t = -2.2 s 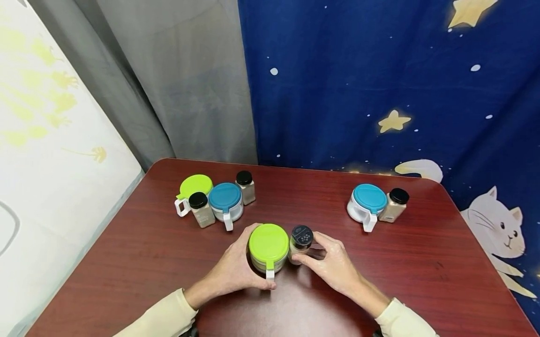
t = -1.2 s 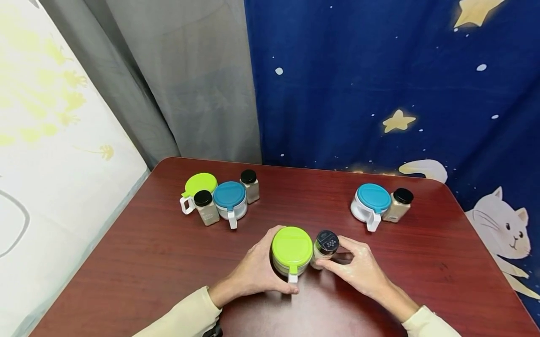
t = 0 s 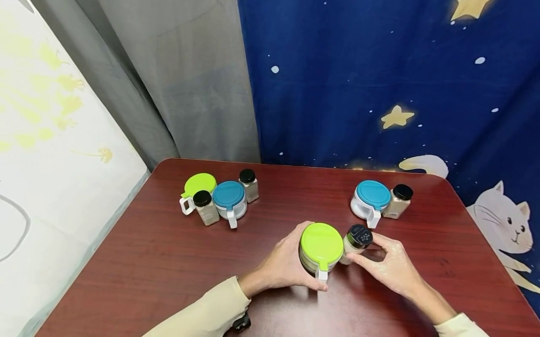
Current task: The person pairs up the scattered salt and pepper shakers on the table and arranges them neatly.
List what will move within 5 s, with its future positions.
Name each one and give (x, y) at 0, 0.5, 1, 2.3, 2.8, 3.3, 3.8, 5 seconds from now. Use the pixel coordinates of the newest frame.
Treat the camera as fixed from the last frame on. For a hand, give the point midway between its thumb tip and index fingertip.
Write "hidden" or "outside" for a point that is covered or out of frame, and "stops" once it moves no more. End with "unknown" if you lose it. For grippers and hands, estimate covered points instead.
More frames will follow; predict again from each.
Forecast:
green-lidded seasoning jar with white handle: (321, 248) (336, 243) (351, 241) (379, 238) (382, 239) (385, 240) (387, 241) (381, 239)
round shaker with black perforated cap: (356, 242) (371, 242) (384, 242) (411, 246) (414, 244) (418, 240) stops
left hand: (319, 255) (334, 250) (349, 248) (374, 243) (377, 244) (379, 244) (380, 244) (349, 230)
right hand: (346, 247) (360, 246) (374, 246) (399, 249) (405, 248) (406, 242) (406, 245) (463, 217)

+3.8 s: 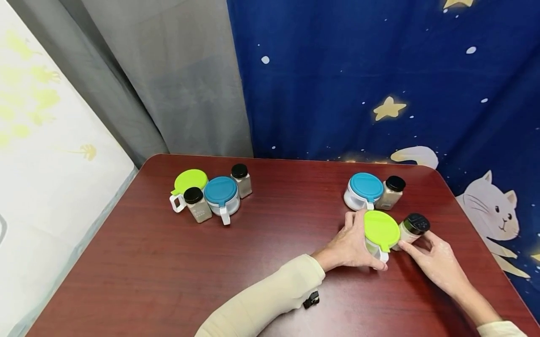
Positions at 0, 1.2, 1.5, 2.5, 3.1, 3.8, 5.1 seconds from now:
left hand: (374, 237) (343, 224) (328, 212) (269, 214) (248, 209) (225, 212) (232, 206)
right hand: (399, 236) (454, 208) (438, 205) (332, 212) (308, 203) (266, 209) (239, 180)

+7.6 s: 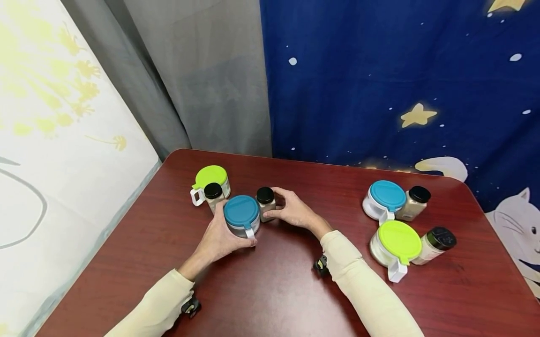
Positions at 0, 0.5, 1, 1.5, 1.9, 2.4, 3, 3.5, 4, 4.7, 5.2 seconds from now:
blue-lidded seasoning jar with white handle: (242, 215) (244, 215) (247, 213) (251, 207) (256, 207) (267, 204) (274, 199) (280, 194) (290, 189) (302, 187) (307, 188)
square glass shaker with black cap: (267, 203) (270, 205) (273, 205) (279, 202) (286, 204) (294, 202) (301, 197) (307, 193) (316, 190) (329, 189) (334, 188)
left hand: (239, 220) (241, 220) (244, 218) (249, 213) (253, 211) (263, 208) (268, 202) (274, 198) (285, 193) (297, 191) (302, 191)
right hand: (257, 206) (260, 206) (265, 205) (273, 201) (278, 202) (285, 201) (293, 195) (297, 191) (307, 188) (318, 186) (324, 187)

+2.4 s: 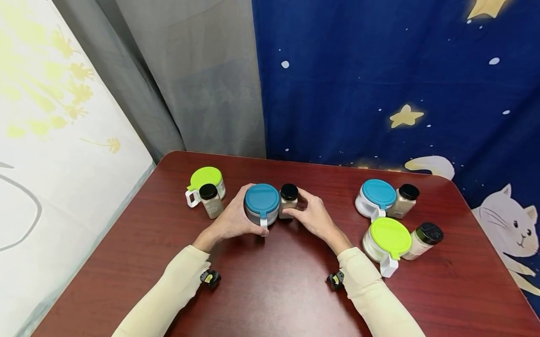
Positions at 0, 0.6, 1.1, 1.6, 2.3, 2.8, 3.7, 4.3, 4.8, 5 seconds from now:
blue-lidded seasoning jar with white handle: (262, 203) (269, 198) (275, 193) (284, 188) (297, 186) (301, 186) (310, 186) stops
square glass shaker with black cap: (289, 200) (295, 195) (300, 191) (308, 187) (323, 186) (327, 185) (335, 186) stops
left hand: (258, 208) (263, 201) (269, 198) (279, 192) (291, 190) (296, 190) (304, 190) (304, 189) (297, 182) (295, 180)
right hand: (279, 200) (287, 195) (291, 190) (301, 187) (312, 186) (318, 186) (328, 185) (330, 185) (335, 182) (338, 177)

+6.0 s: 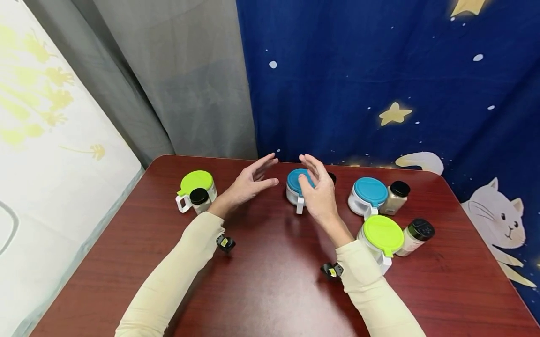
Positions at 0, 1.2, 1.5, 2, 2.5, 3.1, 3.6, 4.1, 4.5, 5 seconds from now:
square glass shaker with black cap: (202, 201) (202, 201) (202, 201) (202, 201) (202, 201) (202, 201) (202, 202) (210, 199) (217, 197) (218, 197)
left hand: (271, 167) (229, 156) (223, 153) (197, 152) (180, 157) (183, 170) (188, 174) (188, 175) (184, 189) (186, 197)
right hand: (298, 164) (254, 175) (243, 179) (234, 187) (220, 195) (201, 204) (199, 202) (208, 204) (212, 198) (216, 196)

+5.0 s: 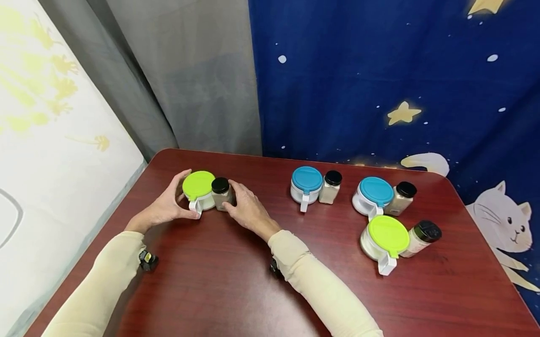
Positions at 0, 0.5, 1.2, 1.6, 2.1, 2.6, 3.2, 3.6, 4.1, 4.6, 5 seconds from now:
green-lidded seasoning jar with white handle: (199, 189) (198, 189) (197, 190) (199, 192) (205, 199) (221, 208) (230, 214) (241, 219) (253, 224) (267, 226) (278, 229)
square glass shaker with black cap: (223, 193) (223, 190) (224, 190) (226, 192) (234, 193) (248, 202) (260, 209) (270, 214) (281, 219) (294, 223) (305, 227)
left hand: (190, 192) (192, 194) (193, 197) (194, 198) (200, 204) (215, 212) (225, 218) (235, 223) (245, 228) (258, 231) (269, 235)
right hand: (220, 192) (220, 188) (220, 187) (221, 188) (228, 190) (244, 198) (255, 206) (264, 211) (274, 217) (289, 220) (300, 224)

